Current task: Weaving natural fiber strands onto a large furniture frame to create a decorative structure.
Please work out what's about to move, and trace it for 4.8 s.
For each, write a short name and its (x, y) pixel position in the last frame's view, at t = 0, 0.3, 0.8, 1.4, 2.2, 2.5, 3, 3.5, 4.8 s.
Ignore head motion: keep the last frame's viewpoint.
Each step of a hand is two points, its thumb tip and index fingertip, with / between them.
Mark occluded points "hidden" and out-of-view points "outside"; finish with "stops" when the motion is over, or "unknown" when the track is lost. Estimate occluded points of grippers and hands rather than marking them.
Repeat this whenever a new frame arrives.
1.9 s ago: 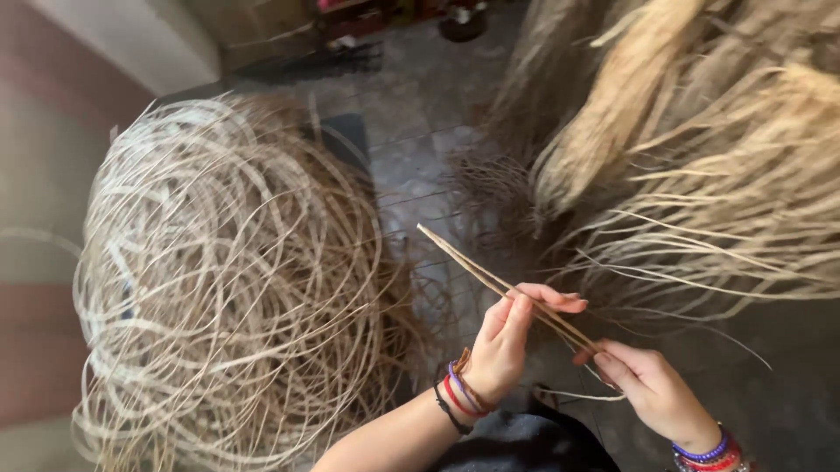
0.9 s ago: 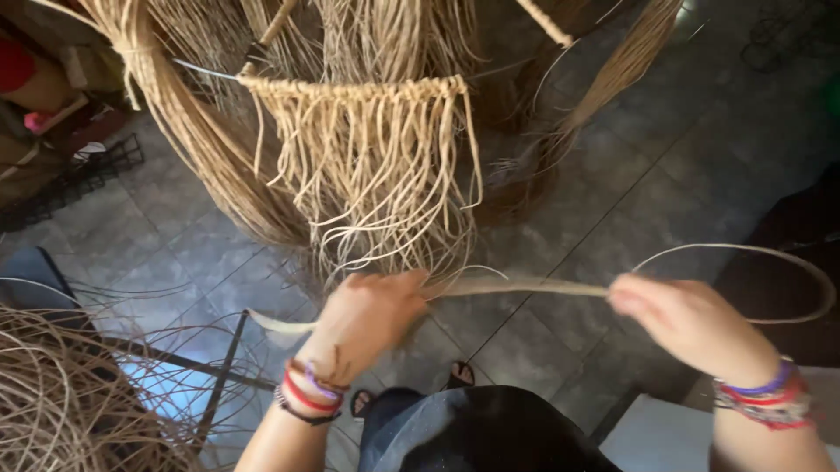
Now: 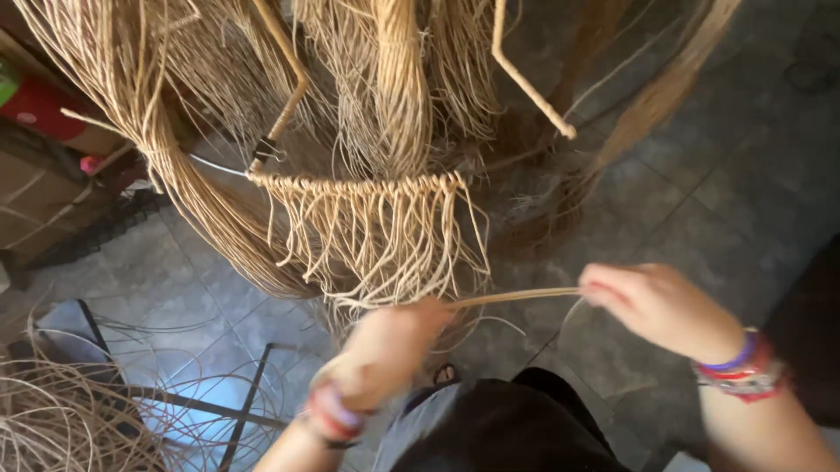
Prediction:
tan fiber strand: (532, 294) (515, 285) (553, 243) (540, 239) (492, 144) (522, 174) (539, 168) (545, 182) (561, 226)
left hand: (425, 330)/(437, 328) (550, 297)/(513, 245) (575, 248)/(550, 258) (518, 254)/(514, 270) (527, 219)/(503, 183) (521, 202)/(515, 207) (555, 173)/(549, 191) (540, 158)/(525, 179) (505, 243)/(496, 241)
right hand: (587, 295)/(590, 302) (517, 294)/(534, 290) (565, 244)/(574, 246) (570, 220)/(576, 232) (509, 141)/(512, 144) (539, 179)/(532, 126) (553, 208)/(566, 204) (562, 193)/(550, 182) (558, 202)/(556, 210)

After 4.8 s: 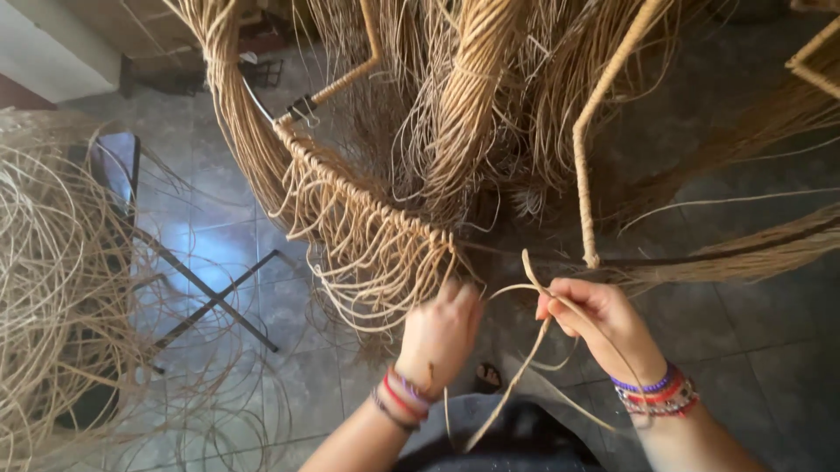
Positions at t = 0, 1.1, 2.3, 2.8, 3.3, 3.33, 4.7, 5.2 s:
tan fiber strand: (538, 328) (531, 304) (515, 287) (462, 195) (406, 136) (406, 136) (418, 260) (362, 365)
left hand: (478, 308)/(472, 300) (397, 331)/(366, 302) (504, 325)/(513, 288) (468, 196)/(469, 252) (418, 142)/(427, 196) (419, 142)/(428, 195) (426, 290)/(417, 311) (313, 380)/(342, 373)
right hand: (548, 304)/(542, 311) (548, 301)/(535, 316) (520, 303)/(523, 328) (515, 297)/(513, 296) (511, 308)/(499, 307) (510, 309)/(498, 307) (514, 261)/(522, 255) (373, 348)/(358, 328)

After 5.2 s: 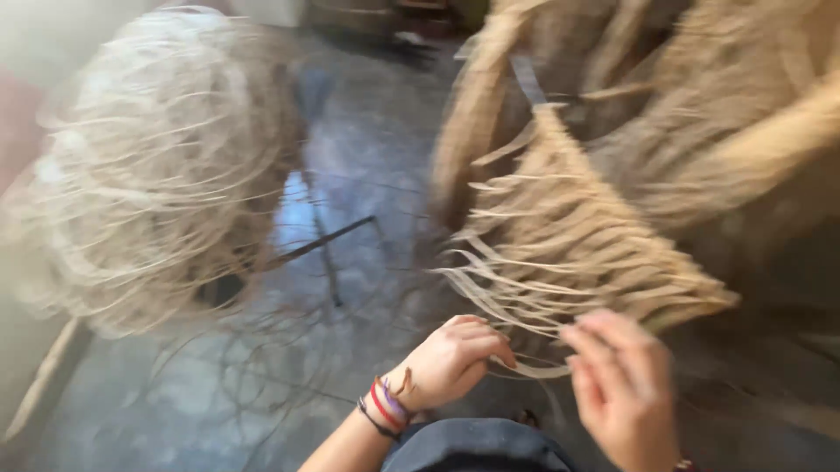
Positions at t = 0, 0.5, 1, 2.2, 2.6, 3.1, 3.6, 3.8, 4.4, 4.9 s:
tan fiber strand: hidden hidden hidden hidden (125, 168) (206, 178) (222, 169) (255, 146) (262, 234) (317, 240)
left hand: (477, 360)/(513, 367) (206, 338)/(221, 325) (103, 249)/(99, 231) (121, 193)/(123, 184) (139, 198)/(158, 195) (180, 196)/(193, 193) (144, 210)/(179, 202) (141, 217)/(186, 218) (239, 262)/(258, 240) (328, 262)/(366, 281)
right hand: (578, 358)/(567, 333) (265, 360)/(238, 337) (144, 248)/(112, 229) (146, 187)/(130, 191) (129, 169)/(119, 168) (184, 149)/(179, 138) (189, 245)/(192, 223) (232, 286)/(229, 251) (272, 293)/(272, 274) (355, 234)/(349, 242)

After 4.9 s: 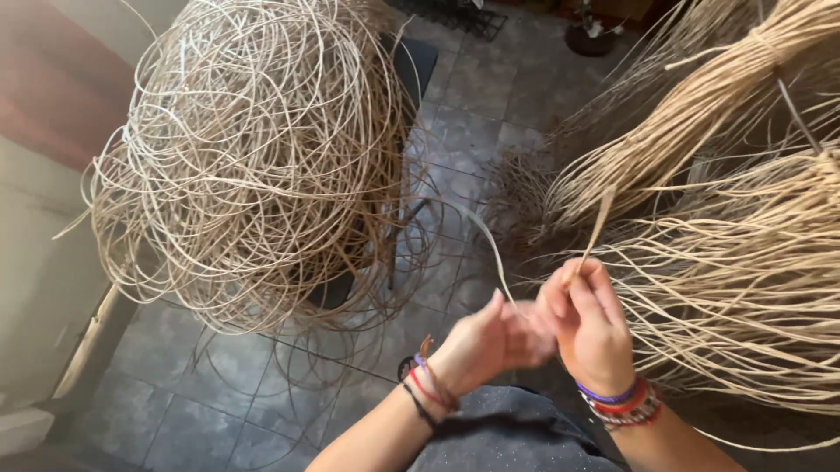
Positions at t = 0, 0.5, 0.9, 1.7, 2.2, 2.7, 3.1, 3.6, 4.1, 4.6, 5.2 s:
tan fiber strand: (499, 269) (504, 242) (510, 306) (507, 275) (523, 299) (527, 306) (512, 328) (508, 445) outside outside outside
left hand: (496, 288)/(543, 315) (579, 353)/(569, 372) (488, 284)/(493, 288) (474, 253)/(483, 269) (574, 353)/(576, 379) (582, 349)/(589, 360) (574, 367)/(587, 380) (518, 324)/(533, 344) (606, 407)/(620, 431) outside outside
right hand: (571, 276)/(567, 285) (589, 282)/(575, 289) (621, 329)/(614, 329) (661, 369)/(662, 363) (619, 358)/(615, 351) (602, 351)/(601, 345) (602, 361)/(600, 357) (611, 411)/(608, 408) outside outside outside

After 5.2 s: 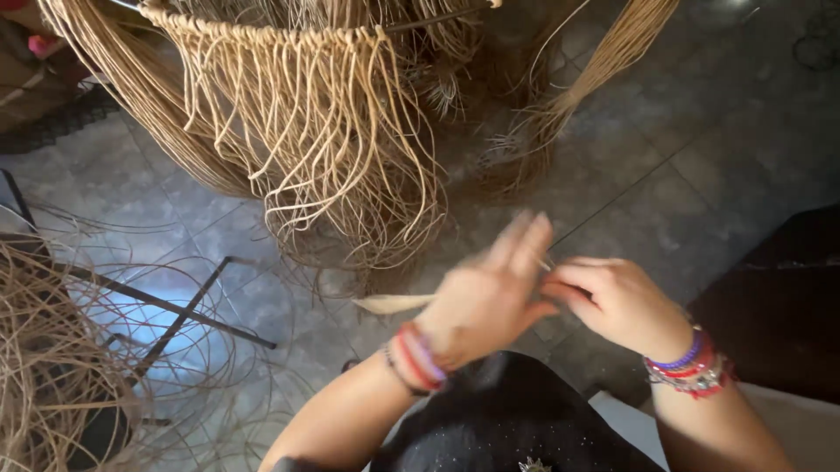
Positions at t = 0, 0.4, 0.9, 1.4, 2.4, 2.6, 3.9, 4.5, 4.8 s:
tan fiber strand: (545, 269) (537, 234) (481, 199) (445, 165) (429, 138) (463, 116) (476, 41) (493, 71) (494, 77)
left hand: (555, 314)/(543, 220) (384, 275)/(391, 283) (390, 250)/(391, 238) (403, 216)/(400, 171) (331, 184)/(342, 205) (369, 184)/(367, 170) (481, 35)/(473, 39) (514, 107)/(487, 78) (411, 147)/(401, 171)
right hand: (551, 291)/(547, 294) (614, 240)/(606, 248) (547, 189)/(544, 202) (489, 150)/(489, 165) (526, 102)/(533, 102) (521, 63)/(508, 66) (486, 76)/(485, 67) (497, 71)/(497, 90) (506, 52)/(501, 81)

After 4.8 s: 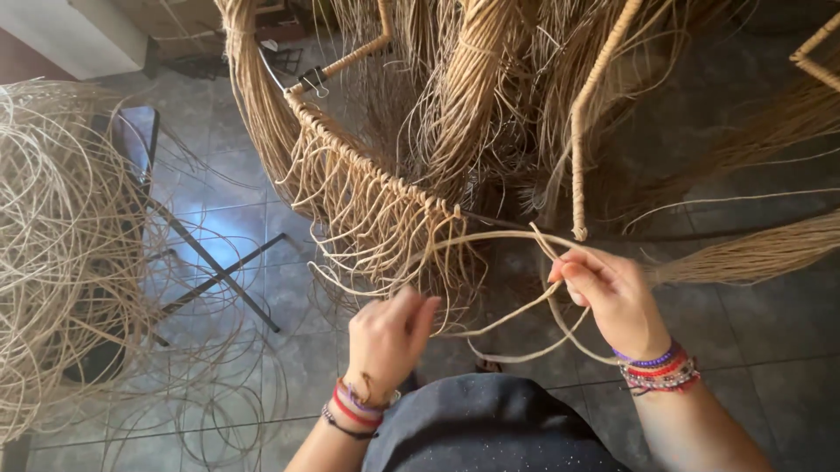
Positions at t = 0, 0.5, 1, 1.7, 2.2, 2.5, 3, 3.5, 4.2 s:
tan fiber strand: (545, 282) (543, 294) (535, 286) (520, 269) (508, 265) (502, 261) (489, 253) (434, 162) (396, 135)
left hand: (435, 303)/(416, 319) (441, 260)/(445, 258) (391, 263)/(391, 252) (491, 253)/(502, 220) (424, 261)/(443, 247) (477, 303)/(493, 259) (468, 264)/(485, 225) (447, 169)/(448, 217) (408, 128)/(426, 174)
right hand: (567, 265)/(553, 282) (555, 275)/(545, 277) (546, 279)/(533, 287) (528, 282)/(507, 290) (525, 285)/(506, 292) (503, 280)/(486, 278) (510, 273)/(500, 273) (504, 272)/(509, 274) (486, 281)/(472, 276)

